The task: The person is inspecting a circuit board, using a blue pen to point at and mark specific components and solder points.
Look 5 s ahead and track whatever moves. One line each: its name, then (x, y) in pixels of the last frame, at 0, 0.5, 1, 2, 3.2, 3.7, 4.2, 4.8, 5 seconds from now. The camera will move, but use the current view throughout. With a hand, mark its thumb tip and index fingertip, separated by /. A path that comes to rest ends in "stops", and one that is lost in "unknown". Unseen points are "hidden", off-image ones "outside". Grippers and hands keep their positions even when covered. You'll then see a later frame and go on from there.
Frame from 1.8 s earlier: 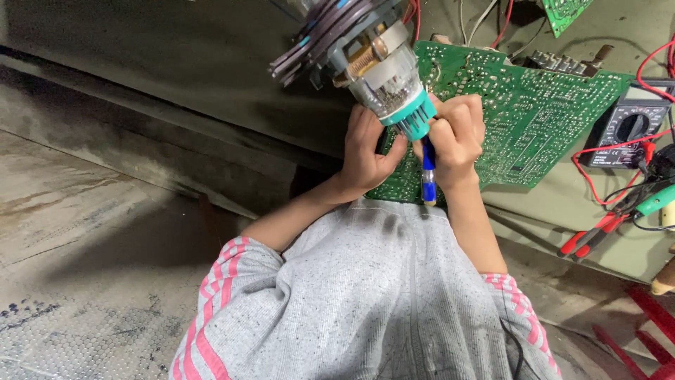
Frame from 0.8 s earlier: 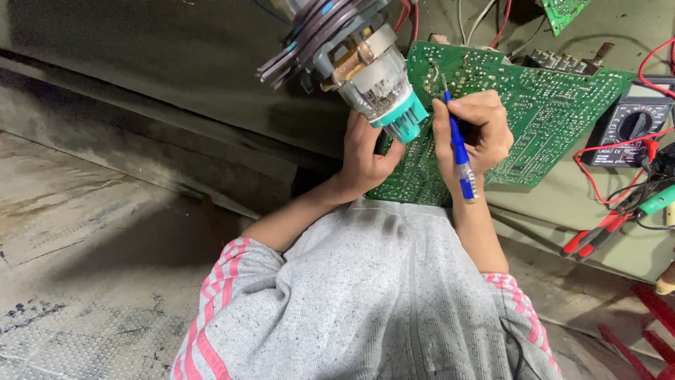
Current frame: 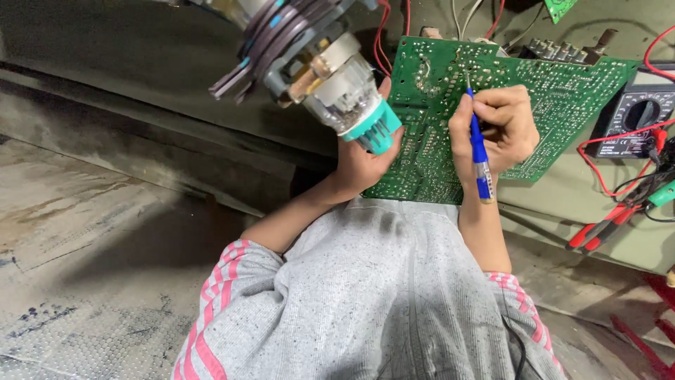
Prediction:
blue pen-style tester screwdriver: (478, 141) (478, 132) (473, 127) (464, 127) stops
left hand: (406, 129)/(395, 102) (410, 124)/(395, 76) (405, 129)/(394, 83) stops
right hand: (467, 91)/(474, 114) (470, 78)/(473, 99) (464, 78)/(476, 101) (463, 77)/(468, 100) (462, 73)/(466, 101) (463, 71)/(469, 87) (465, 76)/(469, 98) (462, 77)/(464, 104) (463, 73)/(468, 98)

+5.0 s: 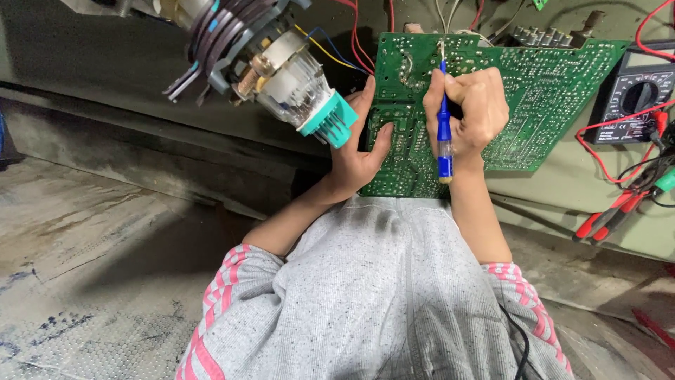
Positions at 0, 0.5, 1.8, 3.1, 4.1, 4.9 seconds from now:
blue pen-style tester screwdriver: (444, 120) (457, 116) (450, 123) stops

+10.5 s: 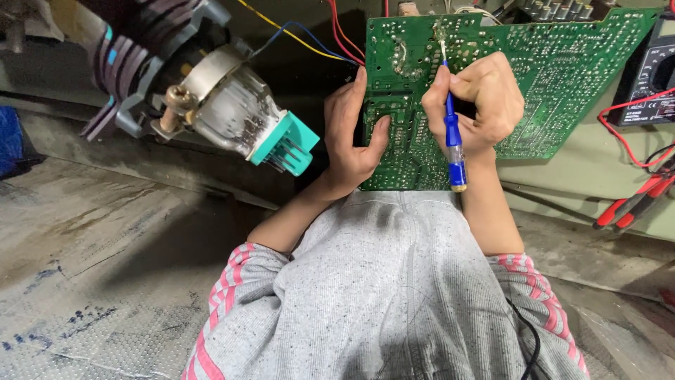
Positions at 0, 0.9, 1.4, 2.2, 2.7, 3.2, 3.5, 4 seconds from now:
blue pen-style tester screwdriver: (451, 122) (446, 122) (445, 123) (444, 126) (453, 122) (454, 122) (461, 128) (477, 128)
right hand: (441, 71)/(457, 98) (438, 67)/(446, 92) (439, 70)/(447, 94) (439, 73)/(450, 101) (446, 66)/(456, 97) (445, 67)/(455, 94) (450, 75)/(457, 98) (461, 75)/(476, 104)

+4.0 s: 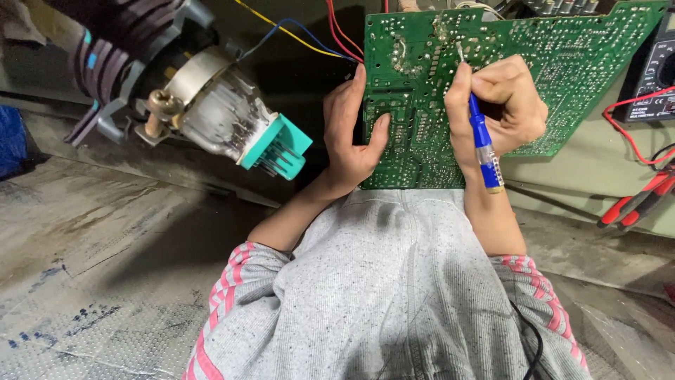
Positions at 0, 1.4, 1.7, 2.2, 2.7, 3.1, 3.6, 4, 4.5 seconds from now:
blue pen-style tester screwdriver: (479, 125) (497, 116) (495, 120) (488, 120) (487, 119) (486, 118) (488, 117) (485, 118) (477, 114)
right hand: (463, 69)/(478, 99) (473, 56)/(493, 88) (471, 62)/(490, 89) (470, 62)/(488, 92) (476, 56)/(491, 90) (471, 56)/(487, 88) (475, 54)/(495, 87) (474, 54)/(493, 83) (458, 51)/(471, 79)

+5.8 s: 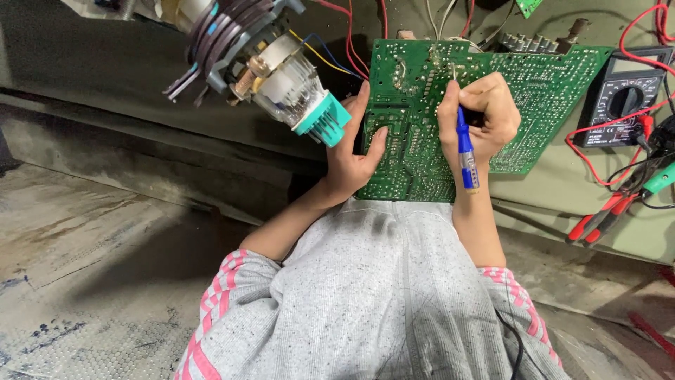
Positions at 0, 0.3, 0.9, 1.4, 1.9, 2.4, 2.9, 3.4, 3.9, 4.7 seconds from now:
blue pen-style tester screwdriver: (463, 134) (462, 132) (468, 134) (490, 129) (476, 132) (469, 136) (464, 132) stops
right hand: (454, 81)/(458, 105) (454, 78)/(458, 102) (454, 84)/(465, 110) (472, 78)/(485, 104) (461, 80)/(474, 108) (455, 86)/(469, 115) (452, 81)/(464, 112) (458, 79)/(465, 107) (459, 80)/(466, 109) (453, 81)/(462, 112)

